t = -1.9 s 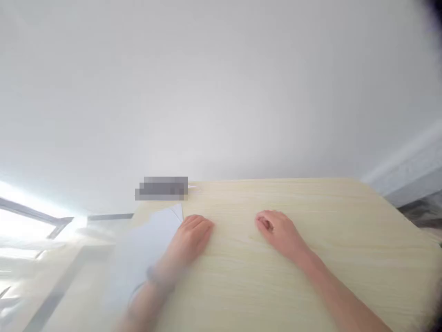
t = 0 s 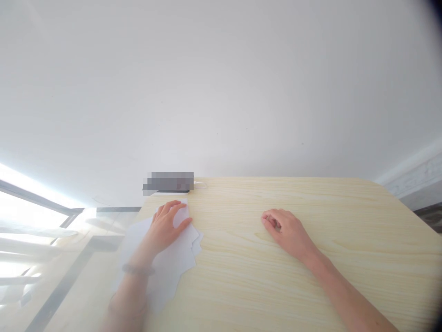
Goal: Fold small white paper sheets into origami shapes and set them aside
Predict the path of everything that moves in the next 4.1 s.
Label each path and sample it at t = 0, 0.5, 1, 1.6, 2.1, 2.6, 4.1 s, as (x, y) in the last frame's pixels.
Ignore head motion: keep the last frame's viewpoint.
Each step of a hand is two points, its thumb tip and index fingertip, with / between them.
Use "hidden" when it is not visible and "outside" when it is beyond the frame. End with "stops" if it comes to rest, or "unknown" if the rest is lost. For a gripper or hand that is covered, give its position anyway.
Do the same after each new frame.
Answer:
small square white paper sheet: (182, 232) (182, 232) (176, 224) (176, 226) (171, 226) (194, 228) (257, 216)
left hand: (188, 219)/(187, 207) (184, 225)/(179, 204) (184, 224)/(177, 204) (181, 218)/(178, 203) (177, 208)/(177, 201) (202, 214)/(201, 205) (242, 216)/(237, 218)
right hand: (268, 221)/(265, 223) (268, 220)/(265, 223) (267, 220)/(265, 223) (267, 220)/(266, 223) (268, 221)/(265, 223) (267, 221)/(265, 223) (279, 206)/(275, 205)

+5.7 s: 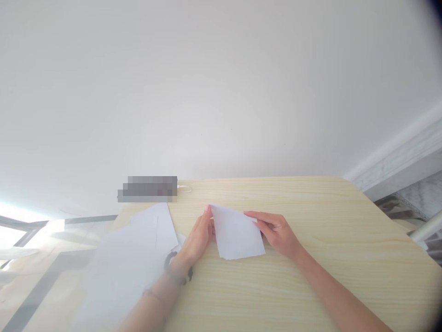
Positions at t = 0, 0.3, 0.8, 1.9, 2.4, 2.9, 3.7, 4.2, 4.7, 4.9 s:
small square white paper sheet: (237, 233) (243, 241) (245, 234) (242, 234) (236, 231) (234, 231) (232, 225) stops
left hand: (209, 207)/(229, 217) (220, 213)/(231, 213) (226, 219)/(240, 222) (220, 219)/(231, 220) (227, 220)/(227, 215) (229, 219)/(229, 215) (226, 218)/(225, 213) stops
right hand: (257, 221)/(245, 216) (259, 222)/(245, 220) (256, 221)/(260, 226) (264, 220)/(252, 223) (256, 223)/(247, 210) (250, 226)/(246, 219) (248, 216)/(241, 213) stops

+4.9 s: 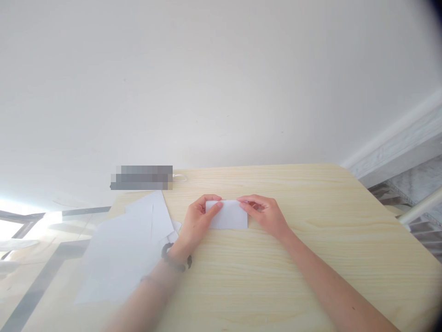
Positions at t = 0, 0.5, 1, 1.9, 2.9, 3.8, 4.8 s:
small square white paper sheet: (228, 215) (227, 215) (227, 219) (230, 228) (229, 230) (232, 229) (237, 227)
left hand: (220, 205)/(221, 201) (220, 205)/(219, 200) (222, 206)/(221, 205) (226, 211)/(228, 216) (225, 211)/(227, 217) (227, 214)/(229, 216) (229, 212)/(232, 217)
right hand: (243, 205)/(237, 203) (243, 206)/(238, 203) (242, 208)/(237, 205) (235, 213)/(231, 214) (251, 215)/(255, 220) (237, 214)/(236, 217) (243, 211)/(241, 216)

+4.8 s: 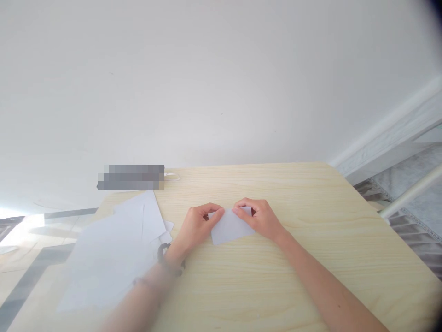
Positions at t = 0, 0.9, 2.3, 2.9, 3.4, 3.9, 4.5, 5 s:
small square white paper sheet: (231, 226) (236, 225) (226, 228) (238, 221) (225, 231) (224, 232) (241, 220) (233, 220)
right hand: (237, 210)/(235, 214) (242, 208)/(241, 216) (238, 213)/(237, 216) (247, 206)/(246, 212) (237, 214)/(234, 217) (231, 217)/(229, 219) (248, 204)/(244, 209) (238, 207)/(237, 207)

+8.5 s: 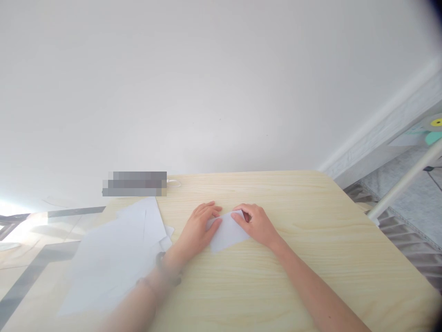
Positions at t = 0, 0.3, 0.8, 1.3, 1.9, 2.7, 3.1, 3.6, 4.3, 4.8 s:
left hand: (219, 220)/(222, 219) (218, 213)/(221, 214) (220, 214)/(221, 211) (218, 214)/(221, 211) (219, 213)/(222, 209) (216, 215)/(221, 211) stops
right hand: (235, 215)/(234, 217) (236, 215)/(236, 218) (235, 212)/(233, 215) (234, 211)/(233, 214) (233, 210)/(232, 212) (236, 212)/(234, 218) (235, 215)/(233, 215) (236, 219)/(227, 214) (238, 227)/(226, 222) (238, 227)/(225, 224)

